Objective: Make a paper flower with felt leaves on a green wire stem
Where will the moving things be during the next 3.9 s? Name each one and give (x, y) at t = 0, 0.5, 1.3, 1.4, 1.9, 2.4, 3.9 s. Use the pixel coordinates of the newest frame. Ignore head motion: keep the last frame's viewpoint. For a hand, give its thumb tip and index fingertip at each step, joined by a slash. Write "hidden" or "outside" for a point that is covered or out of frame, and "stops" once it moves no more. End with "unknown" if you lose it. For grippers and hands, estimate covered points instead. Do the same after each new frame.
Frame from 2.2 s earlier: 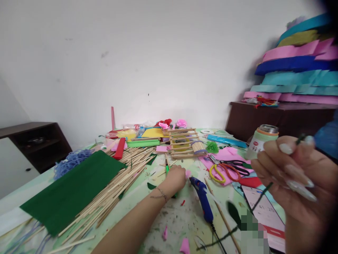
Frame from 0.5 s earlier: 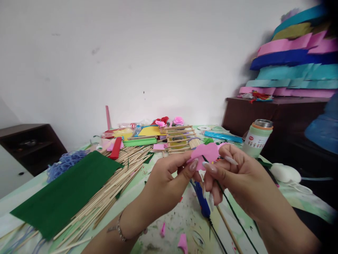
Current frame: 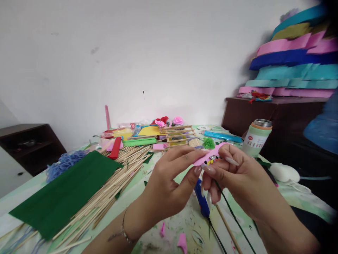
pink flower-shaped paper cutout: (208, 157) (214, 156) (210, 180) (209, 181) (202, 183) (198, 189) (198, 199)
green wire stem: (230, 208) (225, 206) (232, 214) (231, 215) (220, 211) (208, 222) (211, 225)
left hand: (199, 169)/(210, 155) (202, 172)/(224, 160) (191, 154)/(199, 158) (196, 159)/(198, 170) (193, 160)/(199, 170) (186, 167)/(189, 165) (190, 183)/(190, 197)
right hand: (200, 165)/(224, 161) (201, 172)/(231, 167) (213, 190)/(237, 179) (213, 193)/(238, 182) (207, 193)/(230, 184) (201, 197)/(225, 187) (208, 203)/(222, 194)

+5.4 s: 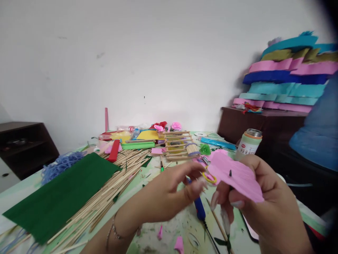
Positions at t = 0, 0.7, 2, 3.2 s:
pink flower-shaped paper cutout: (234, 175) (180, 126) (181, 144) (195, 160)
green wire stem: (227, 227) (163, 137) (167, 154) (178, 162)
left hand: (205, 185)/(211, 174) (156, 144)/(155, 154) (169, 155)/(167, 166) (178, 165)/(176, 176)
right hand: (221, 196)/(244, 191) (196, 121)/(204, 104) (182, 147)/(178, 145) (193, 161)/(187, 161)

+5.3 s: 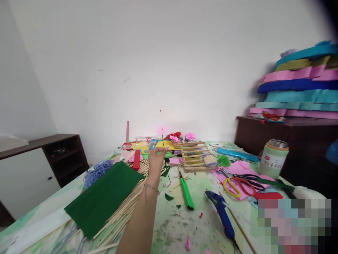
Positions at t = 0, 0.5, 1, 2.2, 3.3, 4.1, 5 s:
pink flower-shaped paper cutout: (163, 131) (163, 133) (194, 163) (213, 184) (240, 168) stops
green wire stem: (164, 152) (164, 151) (178, 154) (192, 165) (157, 168) hidden hidden
left hand: (164, 146)/(162, 146) (165, 147)/(163, 147) (177, 152)/(179, 157) (188, 159)/(188, 165) (155, 168)/(151, 164) (167, 167)/(167, 166) (168, 168)/(168, 168)

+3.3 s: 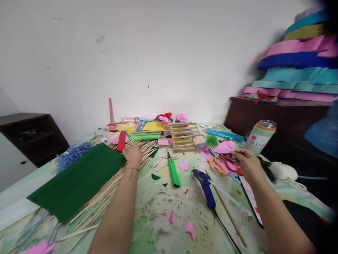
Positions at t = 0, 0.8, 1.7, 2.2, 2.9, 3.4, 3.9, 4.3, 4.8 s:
narrow pink paper scrap: (172, 217) (172, 217) (172, 217) (172, 217) (172, 217) (172, 217) (172, 217) (175, 224) hidden
wide pink paper scrap: (190, 229) (190, 229) (190, 229) (190, 229) (190, 229) (190, 229) (190, 229) (182, 237) hidden
left hand: (141, 149)/(137, 146) (155, 148)/(155, 148) (156, 149)/(156, 149) (191, 143)/(189, 148) (210, 171)/(201, 180) (217, 168)/(212, 178) (177, 206)/(167, 208) (175, 227)/(178, 231) unknown
right hand: (230, 151)/(230, 152) (271, 151)/(267, 154) (240, 173)/(238, 161) (248, 168)/(230, 166) (250, 182)/(225, 175) (264, 175)/(231, 169) outside (185, 239)/(178, 235) unknown

